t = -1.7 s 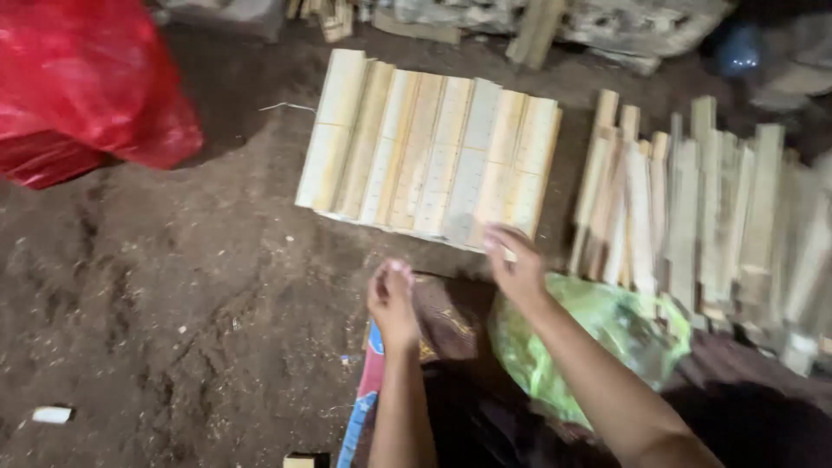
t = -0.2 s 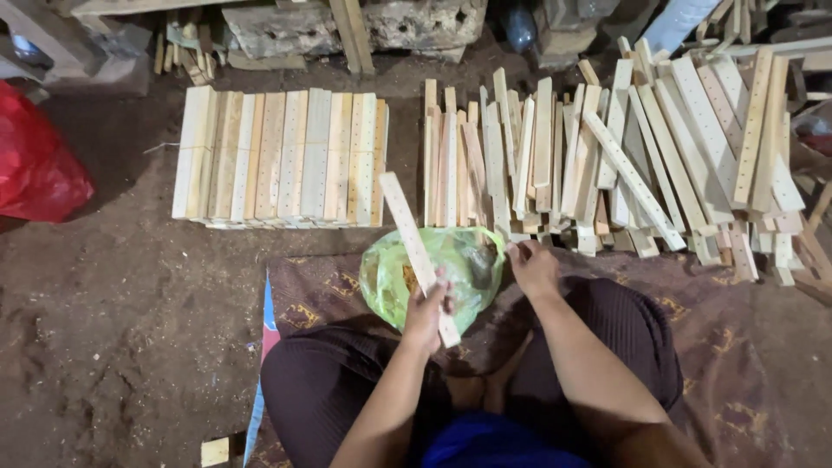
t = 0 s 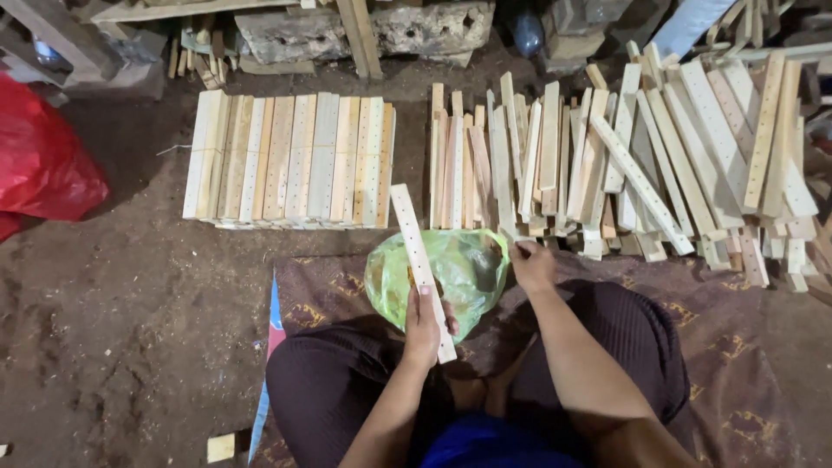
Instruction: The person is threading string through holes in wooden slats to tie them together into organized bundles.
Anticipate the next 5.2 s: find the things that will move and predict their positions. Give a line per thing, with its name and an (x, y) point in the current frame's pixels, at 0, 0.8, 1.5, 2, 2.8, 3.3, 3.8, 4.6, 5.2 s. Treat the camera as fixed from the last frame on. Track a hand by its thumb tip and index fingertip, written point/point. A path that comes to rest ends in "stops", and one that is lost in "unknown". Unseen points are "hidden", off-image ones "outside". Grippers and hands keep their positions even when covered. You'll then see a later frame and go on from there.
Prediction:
left hand: (423, 286)/(434, 286) (406, 285)/(441, 286) (446, 288)/(430, 272) (440, 294)/(432, 283) (440, 297)/(420, 268) (438, 292)/(438, 302) (447, 295)/(440, 299) (448, 290)/(449, 278) (438, 290)/(440, 279)
right hand: (511, 248)/(518, 245) (468, 352)/(463, 342) (463, 357)/(458, 345) (468, 354)/(462, 362) (455, 373)/(448, 366) (451, 371)/(452, 370) (515, 212)/(530, 210) (469, 341)/(464, 340) (505, 188)/(514, 180)

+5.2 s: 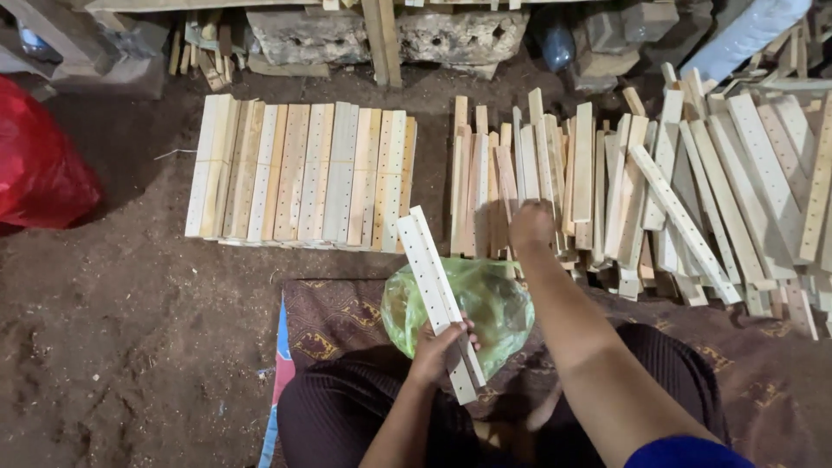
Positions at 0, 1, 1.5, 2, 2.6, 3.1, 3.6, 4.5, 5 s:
bundle of drilled wooden slats: (441, 304) (456, 310) (445, 316) (450, 312) (452, 315) stops
pale drilled wooden slat: (663, 159) (663, 159) (663, 159) (663, 159) (663, 159) (663, 159) (663, 159) (663, 159) (632, 149)
left hand: (460, 327)/(462, 313) (476, 334)/(477, 325) (464, 339)/(464, 328) (472, 336)/(466, 328) (467, 340)/(466, 327) (472, 344)/(474, 333) (472, 342)/(475, 336) (469, 342)/(469, 332) (475, 343)/(475, 335)
right hand: (529, 214)/(538, 206) (542, 259)/(550, 257) (569, 231)/(576, 223) (523, 243)/(546, 226) (551, 230)/(577, 200) (546, 264)/(534, 245) (577, 243)/(580, 227) (527, 228)/(536, 215) (557, 237)/(576, 225)

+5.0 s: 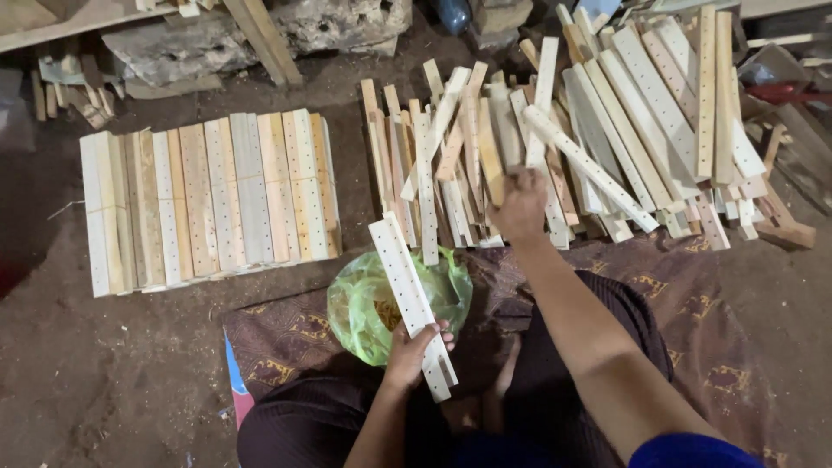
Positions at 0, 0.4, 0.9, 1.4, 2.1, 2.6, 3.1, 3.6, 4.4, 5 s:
bundle of drilled wooden slats: (413, 307) (410, 306) (414, 306) (406, 315) (392, 318) (387, 327) (359, 334) (368, 344) (372, 327) (409, 332)
pale drilled wooden slat: (590, 169) (586, 164) (446, 297) hidden hidden hidden hidden hidden hidden hidden
pale drilled wooden slat: (542, 104) (532, 118) stops
left hand: (435, 327)/(435, 319) (432, 327)/(430, 319) (438, 318)/(432, 313) (437, 335)/(423, 325) (433, 335)/(421, 322) (403, 321)/(396, 303) (352, 312)/(351, 295) (373, 326)/(374, 304) (396, 335)/(390, 317) (433, 361)/(424, 338)
right hand: (493, 205)/(508, 189) (589, 175)/(601, 156) (451, 298)/(447, 291) (434, 332)/(425, 317) (429, 384)/(425, 379) (444, 361)/(434, 370) (451, 439)/(431, 346) outside/(441, 365) (438, 403)/(425, 390) (455, 283)/(444, 253)

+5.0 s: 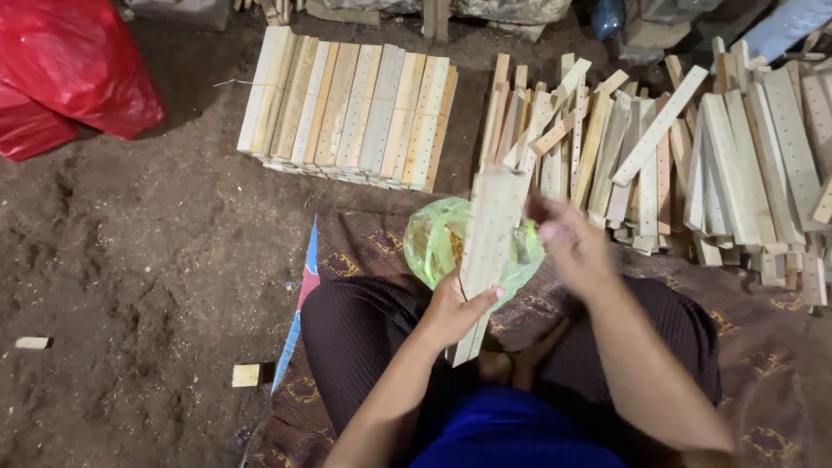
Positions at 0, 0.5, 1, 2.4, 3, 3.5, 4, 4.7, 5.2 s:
bundle of drilled wooden slats: (484, 264) (441, 255) (413, 263) (448, 272) (470, 285) (495, 305) (512, 312) (478, 282) (511, 261)
rubber band: hidden hidden hidden (473, 270) (495, 267) (535, 246) (547, 263) (476, 308) (562, 217)
left hand: (497, 295)/(494, 275) (463, 250)/(455, 242) (434, 255)/(425, 252) (469, 268)/(461, 264) (493, 297)/(485, 289) (497, 339)/(501, 333) (507, 350)/(504, 347) (494, 285)/(488, 281) (532, 296)/(520, 277)
right hand: (547, 228)/(544, 201) (474, 260)/(508, 253) (450, 309)/(449, 318) (471, 267)/(472, 267) (502, 265)/(515, 259) (526, 258)/(516, 226) (561, 282)/(560, 273) (482, 352)/(507, 359) (551, 213)/(583, 182)

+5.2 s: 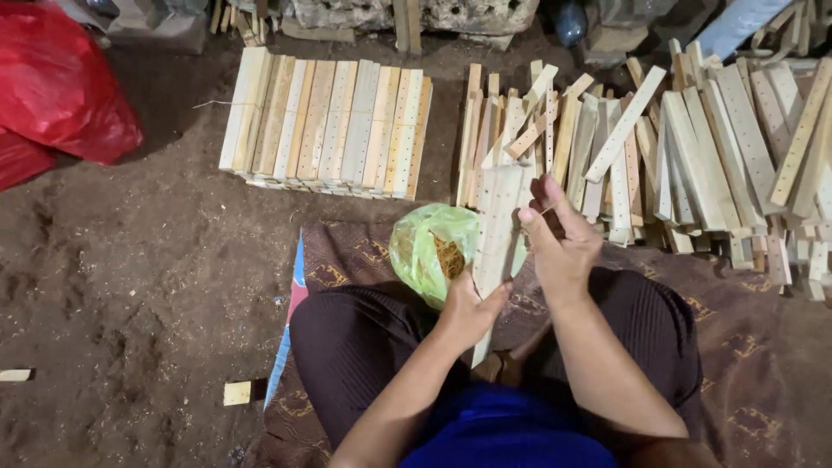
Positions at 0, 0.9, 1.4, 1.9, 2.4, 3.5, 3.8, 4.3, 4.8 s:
bundle of drilled wooden slats: (491, 260) (493, 289) (522, 242) (515, 253) (501, 240) (485, 249) (463, 243) (359, 182) (293, 124)
rubber band: (536, 214) (508, 234) (506, 233) (503, 232) (501, 231) (483, 243) (461, 235) (355, 169) (288, 113)
left hand: (514, 293)/(502, 275) (502, 317)/(502, 307) (492, 306)/(476, 312) (490, 325)/(480, 322) (485, 316)/(481, 307) (479, 319)/(479, 315) (464, 307)/(464, 306) (348, 245)/(343, 243) (271, 177)/(264, 187)
right hand: (525, 211)/(552, 180) (507, 199)/(502, 167) (531, 204)/(516, 204) (522, 219)/(503, 223) (486, 240)/(476, 237) (499, 243)/(495, 240) (467, 265)/(466, 249) (356, 192)/(368, 186) (280, 133)/(296, 129)

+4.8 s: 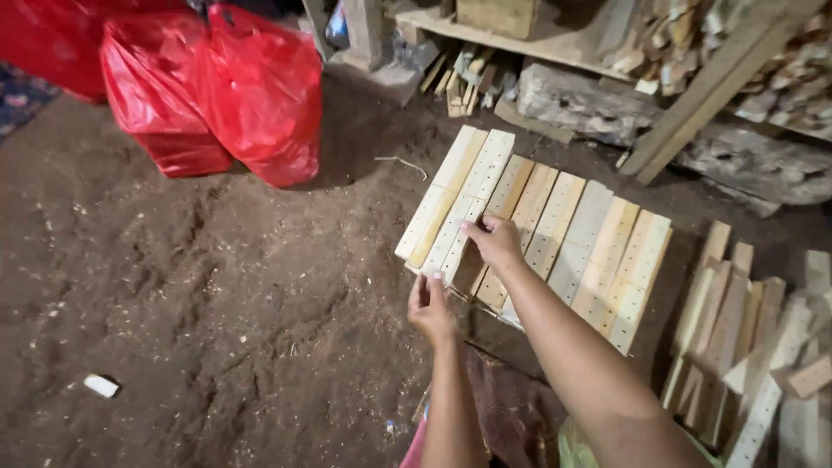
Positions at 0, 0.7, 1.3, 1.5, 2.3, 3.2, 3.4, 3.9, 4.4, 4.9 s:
bundle of drilled wooden slats: (468, 207) (462, 195) (448, 193) stops
rubber band: (472, 198) (460, 191) (450, 186) stops
left hand: (439, 272)/(423, 273) (432, 259)/(408, 252) (420, 257)/(390, 257) (424, 274)/(393, 266) outside outside outside outside outside outside
right hand: (465, 226)/(479, 222) (449, 205)/(461, 184) (647, 356)/(661, 342) (741, 460)/(758, 450) outside outside outside outside outside outside

